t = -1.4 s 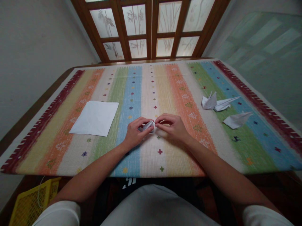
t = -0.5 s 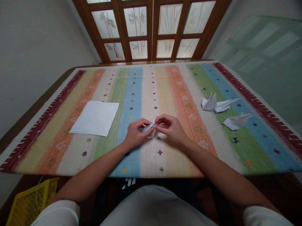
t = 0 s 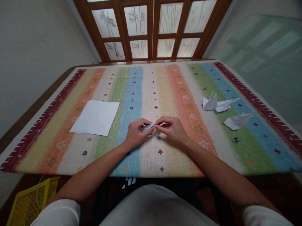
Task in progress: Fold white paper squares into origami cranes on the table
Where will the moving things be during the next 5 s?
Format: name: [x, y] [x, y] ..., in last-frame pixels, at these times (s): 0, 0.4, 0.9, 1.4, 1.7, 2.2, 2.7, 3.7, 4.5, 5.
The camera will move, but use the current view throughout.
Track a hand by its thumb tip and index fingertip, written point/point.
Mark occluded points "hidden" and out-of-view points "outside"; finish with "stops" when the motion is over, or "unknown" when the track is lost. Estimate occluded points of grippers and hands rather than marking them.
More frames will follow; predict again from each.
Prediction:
white origami crane: [149, 128] [151, 130] [148, 121] [152, 125] stops
left hand: [154, 127]/[152, 127] [156, 129]/[154, 127] [149, 124]/[148, 120] [152, 123]/[150, 121] [150, 123]/[150, 118] [149, 124]/[145, 122] [151, 123]/[143, 119] [149, 122]/[144, 121] [151, 124]/[146, 123] [150, 122]/[145, 121]
right hand: [153, 125]/[154, 127] [155, 127]/[155, 129] [155, 120]/[161, 121] [152, 124]/[154, 121] [156, 125]/[155, 121] [155, 125]/[157, 120] [155, 124]/[157, 119] [156, 120]/[159, 120] [157, 118]/[159, 120] [158, 117]/[159, 118]

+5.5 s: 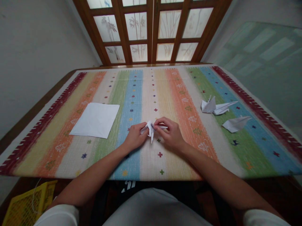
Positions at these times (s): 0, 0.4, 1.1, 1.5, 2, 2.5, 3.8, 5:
left hand: [151, 128]/[149, 134] [151, 127]/[146, 134] [153, 128]/[146, 133] [154, 128]/[147, 131] [152, 127]/[144, 128] [150, 125]/[146, 126] [143, 119]/[137, 128] [147, 122]/[147, 120]
right hand: [154, 126]/[154, 127] [154, 125]/[155, 126] [155, 123]/[156, 123] [155, 122]/[157, 121] [156, 123]/[158, 121] [154, 128]/[157, 124] [159, 124]/[157, 120] [157, 125]/[156, 123]

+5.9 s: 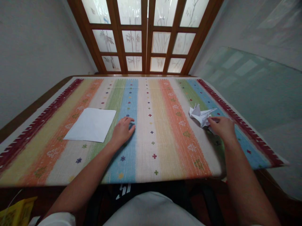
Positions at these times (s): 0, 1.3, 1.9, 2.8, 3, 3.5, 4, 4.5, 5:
white paper square: [92, 125] [147, 134] [152, 127] [152, 127] [154, 126] [153, 122] [152, 121] [152, 122] [152, 132]
left hand: [133, 125]/[134, 122] [140, 131]/[144, 129] [137, 139]/[146, 133] [141, 139]/[146, 134] [142, 137]/[145, 130] [141, 126]/[138, 122] [139, 124]/[134, 121] [137, 124]/[134, 123] [132, 126]/[137, 127]
right hand: [209, 119]/[207, 121] [159, 143]/[153, 134] [161, 128]/[158, 124] [162, 124]/[164, 113] [164, 124]/[165, 111] [167, 118]/[164, 117] [167, 117]/[166, 118] [167, 119]/[167, 117] [169, 121]/[165, 123]

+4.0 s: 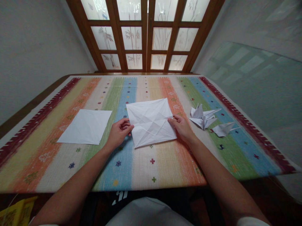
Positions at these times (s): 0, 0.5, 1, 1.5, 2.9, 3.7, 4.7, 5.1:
white paper square: [151, 122] [151, 123] [151, 134] [151, 133] [143, 126] [142, 125] [144, 133] [145, 131]
left hand: [136, 127]/[131, 123] [135, 126]/[132, 125] [129, 127]/[135, 129] [135, 138]/[143, 136] [141, 133]/[144, 130] [146, 140]/[145, 135] [138, 134]/[135, 133] [144, 140]/[144, 135]
right hand: [167, 119]/[166, 119] [167, 121]/[167, 118] [169, 122]/[165, 125] [162, 129]/[157, 129] [156, 129]/[154, 126] [154, 135]/[151, 136] [154, 146]/[149, 140] [156, 142]/[150, 140]

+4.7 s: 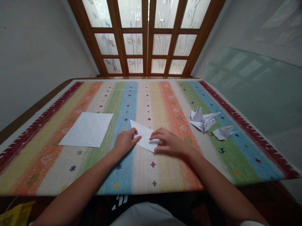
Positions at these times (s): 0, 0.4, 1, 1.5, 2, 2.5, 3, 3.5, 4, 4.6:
white paper square: [145, 136] [146, 134] [147, 133] [147, 133] [148, 134] [148, 134] [147, 136] [147, 139] [148, 139] [148, 142]
left hand: [139, 137]/[136, 136] [145, 143]/[145, 138] [144, 142]/[145, 141] [143, 140]/[146, 140] [141, 140]/[144, 133] [145, 141]/[144, 131] [141, 139]/[146, 130] [140, 140]/[149, 133] [144, 139]/[146, 137] [144, 144]/[149, 140]
right hand: [154, 150]/[150, 143] [157, 145]/[151, 143] [157, 137]/[153, 130] [153, 139]/[152, 132] [153, 140]/[152, 134] [153, 140]/[152, 130] [153, 141]/[150, 134] [153, 142]/[150, 138] [151, 143]/[149, 140] [151, 152]/[150, 149]

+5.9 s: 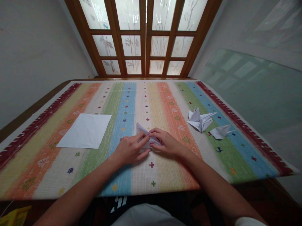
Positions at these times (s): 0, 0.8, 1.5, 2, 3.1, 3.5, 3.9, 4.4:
white paper square: [148, 138] [147, 139] [149, 149] [146, 151] [146, 146] [147, 146] [148, 144] [148, 134]
left hand: [149, 150]/[151, 139] [143, 141]/[139, 142] [149, 159]/[146, 154] [146, 165]/[140, 161] [145, 158]/[136, 159] [146, 157]/[138, 159] [146, 147]/[141, 151] [144, 136]/[142, 137]
right hand: [150, 146]/[145, 141] [156, 146]/[154, 144] [154, 151]/[153, 146] [154, 150]/[153, 149] [155, 154]/[152, 150] [153, 154]/[154, 153] [154, 157]/[154, 154] [152, 137]/[152, 140]

